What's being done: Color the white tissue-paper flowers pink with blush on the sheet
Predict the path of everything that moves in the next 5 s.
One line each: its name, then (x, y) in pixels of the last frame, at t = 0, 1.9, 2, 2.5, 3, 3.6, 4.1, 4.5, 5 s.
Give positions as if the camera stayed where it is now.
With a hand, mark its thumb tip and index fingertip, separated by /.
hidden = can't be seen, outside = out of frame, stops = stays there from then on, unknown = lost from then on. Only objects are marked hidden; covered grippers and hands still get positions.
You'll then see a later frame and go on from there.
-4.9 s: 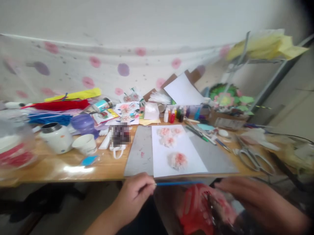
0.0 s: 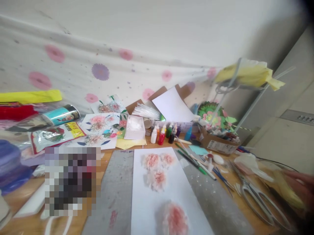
dark gray paint bottle: hidden (223, 234) (217, 227) (207, 202) (203, 204) (208, 204) stops

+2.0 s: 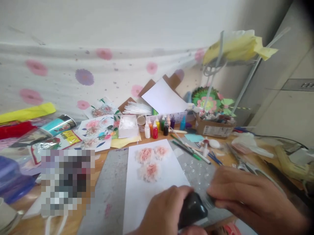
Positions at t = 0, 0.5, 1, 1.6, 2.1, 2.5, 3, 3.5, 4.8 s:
dark gray paint bottle: (194, 209) (191, 188) (187, 190) (188, 190) (189, 189) (189, 190) (188, 190) (187, 186) (189, 190)
left hand: outside/(189, 189) (202, 198)/(190, 187) (195, 204)/(186, 188) (202, 200)/(189, 198) (202, 201)/(190, 196) (203, 200)/(190, 196) (202, 200)/(189, 198) (201, 195)/(189, 193) (199, 203)/(188, 195)
right hand: (216, 203)/(206, 198) (200, 185)/(202, 187) (194, 182)/(195, 183) (201, 186)/(195, 184) (203, 185)/(192, 176) (204, 191)/(195, 177) (201, 188)/(198, 182) (204, 184)/(200, 177) (199, 185)/(202, 192)

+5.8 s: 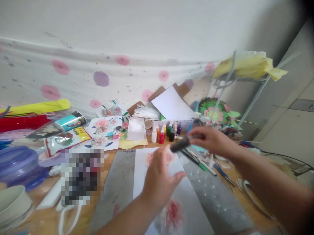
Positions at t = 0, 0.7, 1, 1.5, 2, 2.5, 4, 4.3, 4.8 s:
dark gray paint bottle: (180, 145) (168, 137) stops
orange paint bottle: (158, 134) (158, 134) (158, 134) (157, 128) (155, 120) (182, 188) (182, 192) (182, 192) (187, 169)
translucent nozzle cap: hidden hidden hidden hidden (161, 115) (196, 185) (200, 190) (199, 187) (224, 161)
left hand: (180, 171)/(169, 149) (155, 159)/(156, 156) (155, 157)/(156, 156) (154, 156)/(155, 156) (152, 156)/(150, 150) (189, 197)/(182, 179) (195, 202)/(189, 198) (193, 201)/(187, 198) (197, 177)/(191, 171)
right hand: (188, 143)/(185, 141) (169, 133)/(170, 130) (160, 129)/(161, 126) (153, 122)/(156, 123) (162, 115)/(162, 116) (192, 180)/(189, 174) (203, 198)/(195, 191) (198, 191)/(196, 189) (218, 168)/(215, 162)

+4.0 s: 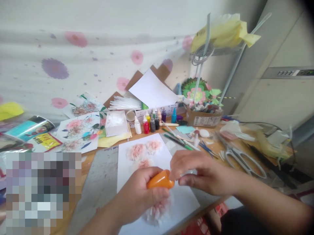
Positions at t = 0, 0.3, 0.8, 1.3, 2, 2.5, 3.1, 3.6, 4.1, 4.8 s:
orange paint bottle: (161, 181) (164, 179) (169, 155) (176, 152) (173, 151) (174, 153) (173, 153) (173, 151) (175, 146) (170, 165)
translucent nozzle cap: (176, 176) (178, 171) (202, 139) (214, 139) (213, 141) (211, 140) (210, 139) (210, 140) (202, 140) (183, 162)
left hand: (172, 189)/(170, 184) (174, 186)/(170, 183) (177, 161)/(172, 155) (175, 155)/(177, 152) (172, 152)/(172, 152) (172, 154)/(169, 154) (171, 154)/(169, 154) (173, 153)/(170, 151) (179, 151)/(176, 146) (172, 171)/(172, 162)
right hand: (178, 185)/(170, 179) (176, 176)/(175, 174) (196, 147)/(194, 142) (212, 142)/(208, 140) (208, 142)/(209, 141) (207, 141)/(209, 140) (205, 141)/(208, 139) (205, 142)/(207, 139) (199, 147)/(197, 140) (177, 158)/(184, 169)

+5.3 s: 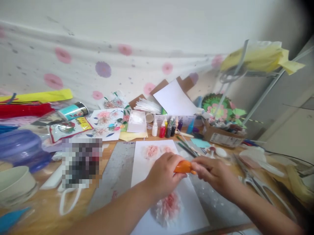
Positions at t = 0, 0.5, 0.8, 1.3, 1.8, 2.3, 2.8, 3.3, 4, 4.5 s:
orange paint bottle: (183, 167) (167, 146) (151, 131) (150, 134) stops
white paint bottle: (155, 129) (155, 129) (155, 130) (155, 130) (164, 117) (154, 125) (155, 128) stops
red paint bottle: (162, 131) (162, 131) (162, 131) (162, 131) (162, 131) (162, 131) (163, 132) (163, 126) (170, 160) (161, 154)
translucent nozzle cap: (194, 168) (176, 141) (152, 124) hidden hidden hidden hidden hidden (150, 124) (150, 124)
left hand: (186, 176)/(185, 165) (169, 148)/(162, 139) (134, 133)/(130, 129) (136, 137)/(133, 131) (143, 136)/(140, 130) (143, 139)/(141, 132) (143, 139)/(141, 132) (150, 138)/(145, 131) (178, 164)/(175, 160) (174, 157)/(168, 154)
right hand: (192, 169)/(192, 170) (172, 142)/(173, 141) (152, 128)/(150, 127) (151, 124)/(152, 122) (169, 110)/(168, 109) (155, 121)/(155, 119) (160, 122)/(163, 122) (166, 121)/(167, 120) (234, 154)/(229, 153) (231, 158)/(226, 161)

